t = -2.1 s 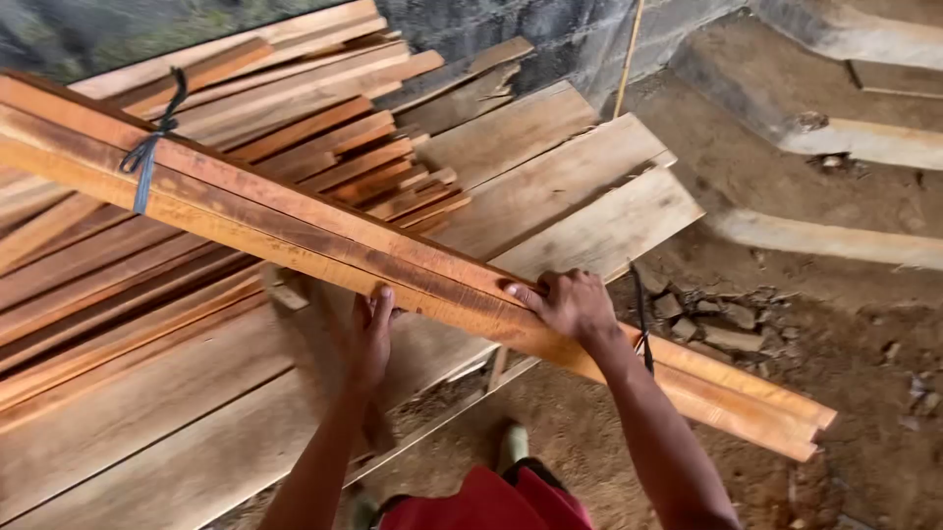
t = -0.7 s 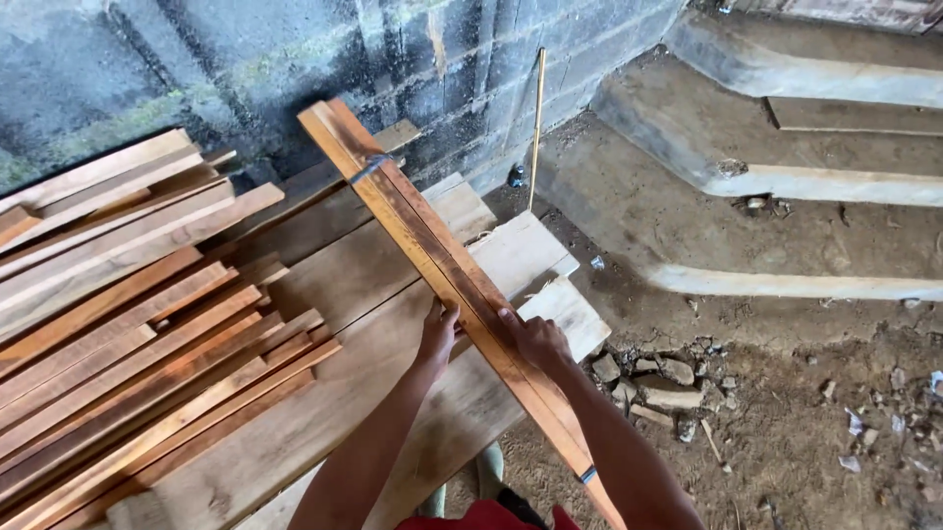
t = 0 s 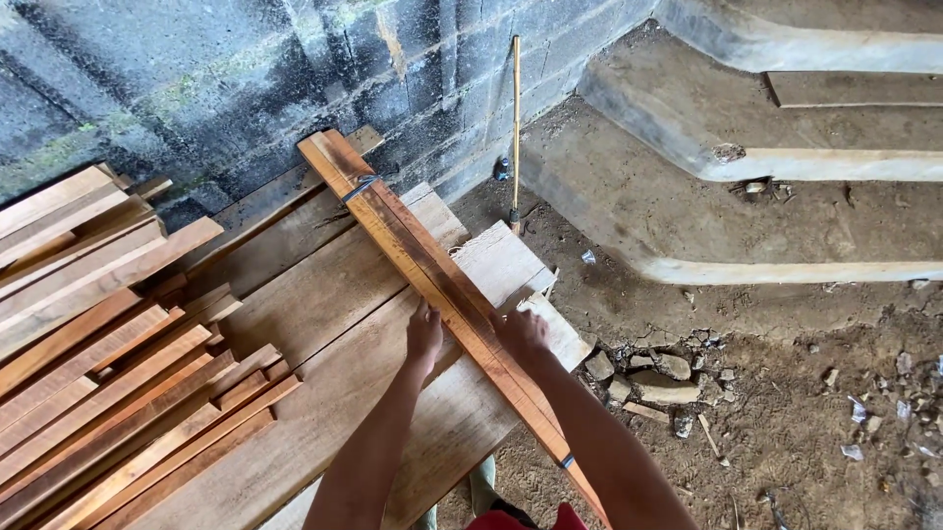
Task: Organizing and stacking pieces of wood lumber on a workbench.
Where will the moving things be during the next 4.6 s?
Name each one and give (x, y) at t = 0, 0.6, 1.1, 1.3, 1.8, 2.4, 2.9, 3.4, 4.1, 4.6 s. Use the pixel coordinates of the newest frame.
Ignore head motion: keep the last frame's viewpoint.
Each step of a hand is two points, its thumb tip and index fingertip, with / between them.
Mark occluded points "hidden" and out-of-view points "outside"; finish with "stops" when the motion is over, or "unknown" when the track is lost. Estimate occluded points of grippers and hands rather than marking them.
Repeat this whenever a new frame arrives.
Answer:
left hand: (441, 309)/(430, 298) (461, 332)/(444, 305) (458, 327)/(448, 303) (455, 327)/(447, 305) (444, 343)/(451, 315) (374, 356)/(371, 330) (185, 487)/(173, 447) outside outside outside
right hand: (484, 315)/(506, 334) (459, 354)/(458, 293) (460, 346)/(463, 287) (459, 348)/(462, 287) (461, 330)/(461, 290) (440, 337)/(447, 297) (321, 399)/(328, 333) outside/(103, 495) outside outside

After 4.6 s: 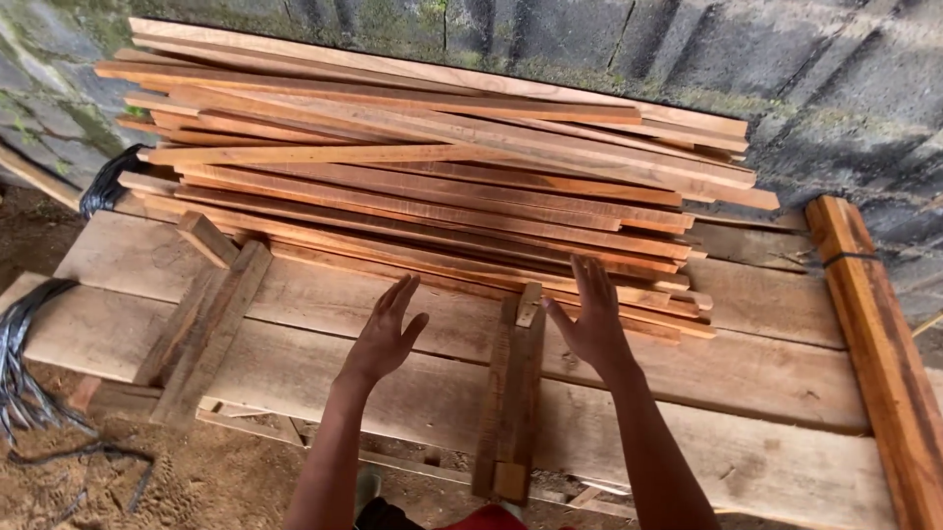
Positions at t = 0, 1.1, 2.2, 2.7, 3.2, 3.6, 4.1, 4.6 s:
orange wooden slat: (413, 256) (413, 256) (413, 256) (413, 256) (394, 272) (388, 260) (347, 240) (331, 331)
left hand: (427, 318)/(421, 278) (261, 310)/(264, 271) (319, 279)/(322, 262) (318, 285)/(319, 259) (323, 277)/(324, 258) (312, 267)/(309, 245) (257, 244)/(251, 218) (248, 336)/(248, 310)
right hand: (544, 303)/(570, 257) (380, 299)/(418, 270) (451, 294)/(459, 269) (465, 294)/(465, 272) (474, 297)/(472, 273) (474, 290)/(474, 267) (449, 265)/(456, 236) (442, 350)/(456, 327)

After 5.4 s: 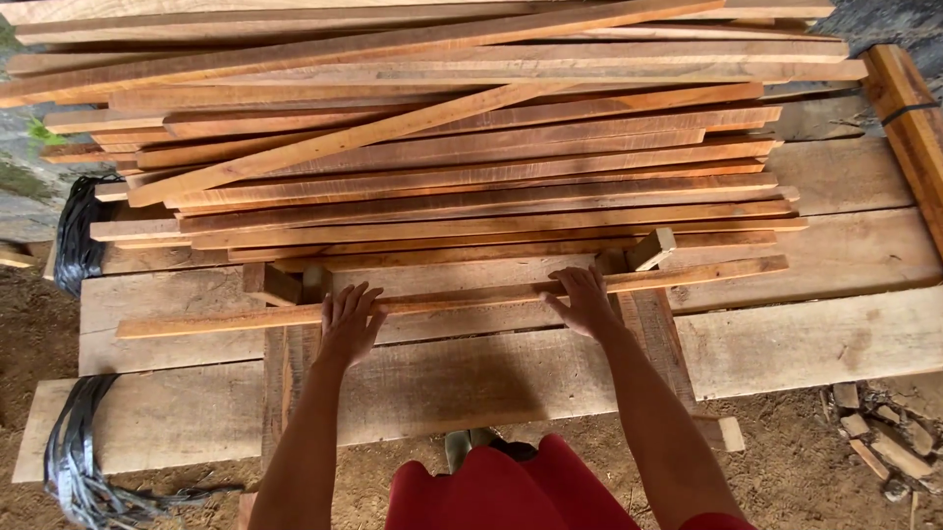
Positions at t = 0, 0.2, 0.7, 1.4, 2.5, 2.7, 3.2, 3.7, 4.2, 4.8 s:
orange wooden slat: (457, 299) (454, 302) (442, 312) (459, 384) (475, 424) (468, 434) (462, 429) (464, 432) stops
left hand: (388, 310)/(379, 293) (386, 312)/(374, 300) (379, 332)/(375, 300) (380, 422)/(384, 369) (453, 429)/(451, 409) (462, 435)/(464, 414) (318, 449)/(323, 426) (333, 444)/(329, 424) (339, 426)/(331, 410) (365, 321)/(367, 314)
right hand: (542, 298)/(550, 276) (538, 300)/(553, 278) (541, 314)/(547, 280) (572, 394)/(568, 347) (493, 429)/(489, 396) (481, 438)/(474, 406) (609, 413)/(599, 388) (601, 412)/(604, 382) (596, 392)/(604, 387) (557, 301)/(555, 288)

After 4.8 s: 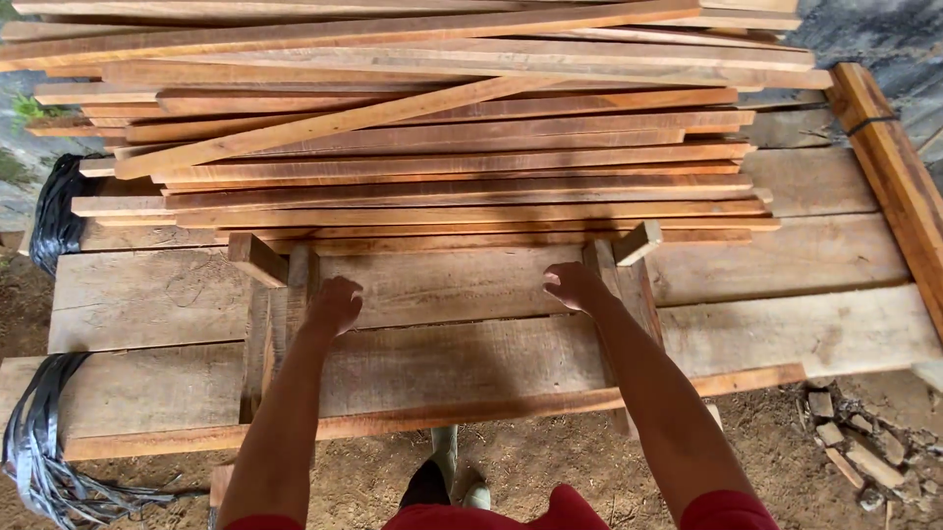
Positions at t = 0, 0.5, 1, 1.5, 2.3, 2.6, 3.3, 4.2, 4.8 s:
orange wooden slat: (501, 228) (501, 228) (501, 228) (509, 221) (484, 202) (451, 230) (456, 392) (464, 422) (460, 410)
left hand: (358, 299)/(361, 293) (360, 260)/(358, 237) (362, 258)/(360, 234) (354, 230)/(356, 222) (440, 218)/(427, 194) (413, 243)/(396, 228) (412, 411)/(383, 386) (412, 439)/(397, 416) (379, 429)/(374, 412)
right hand: (545, 286)/(545, 275) (533, 260)/(532, 226) (535, 249)/(537, 232) (539, 231)/(543, 204) (510, 213)/(529, 185) (564, 250)/(584, 235) (573, 402)/(596, 372) (557, 439)/(566, 407) (573, 414)/(572, 388)

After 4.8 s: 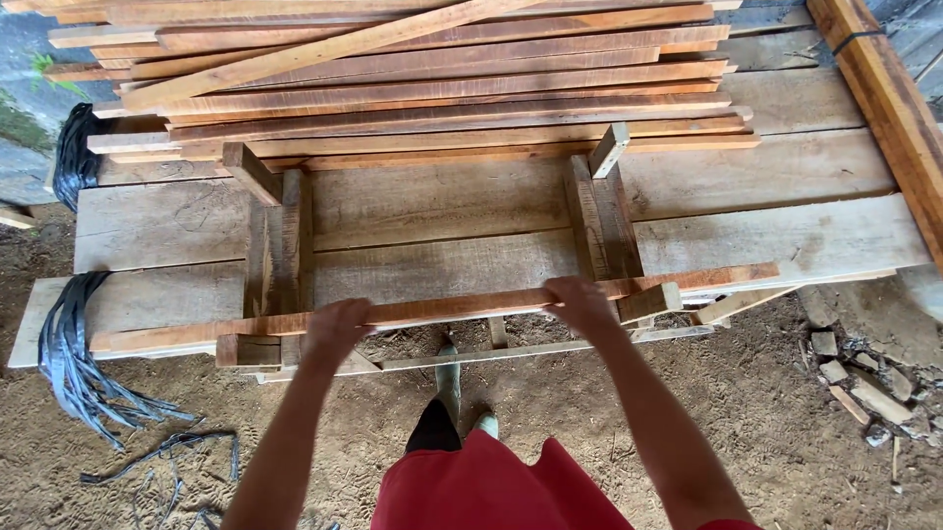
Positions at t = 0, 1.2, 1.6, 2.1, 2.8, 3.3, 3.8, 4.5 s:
orange wooden slat: (442, 309) (446, 300) (446, 300) (446, 300) (446, 289) (450, 275) (442, 289) (442, 289)
left hand: (370, 330)/(364, 314) (322, 269)/(278, 235) (321, 262)/(277, 227) (320, 267)/(278, 234) (380, 319)/(354, 293) (413, 298)/(387, 281) (393, 269)/(384, 284) (360, 169)/(357, 149)
right hand: (548, 308)/(546, 286) (576, 241)/(602, 202) (581, 241)/(604, 200) (582, 237)/(602, 196) (535, 290)/(553, 269) (512, 283)/(522, 260) (513, 256)/(525, 262) (534, 156)/(536, 145)

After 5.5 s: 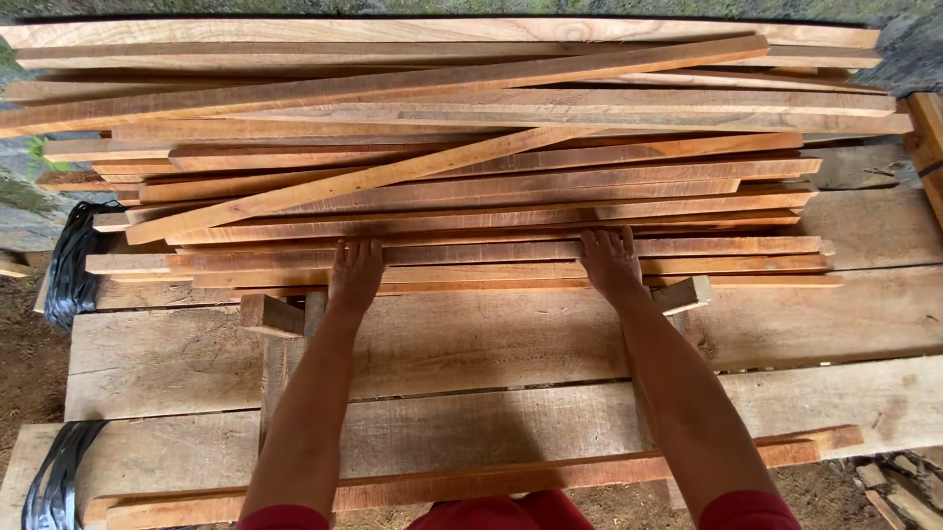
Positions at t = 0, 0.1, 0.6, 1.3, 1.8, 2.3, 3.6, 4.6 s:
dark reddish-brown wooden slat: (494, 252) (495, 253) (516, 259) (537, 419) (512, 516) (514, 529) (502, 482) (511, 508)
left hand: (377, 271)/(371, 250) (371, 272)/(370, 243) (367, 257)/(363, 248) (422, 410)/(411, 386) (411, 506)/(405, 472) outside/(408, 492) (470, 476)/(469, 457) (350, 525)/(343, 497)
right hand: (585, 258)/(587, 239) (591, 265)/(593, 240) (629, 255)/(639, 245) (618, 382)/(636, 368) (599, 498)/(606, 461) (630, 505)/(628, 469) (536, 473)/(528, 447) (674, 498)/(655, 447)

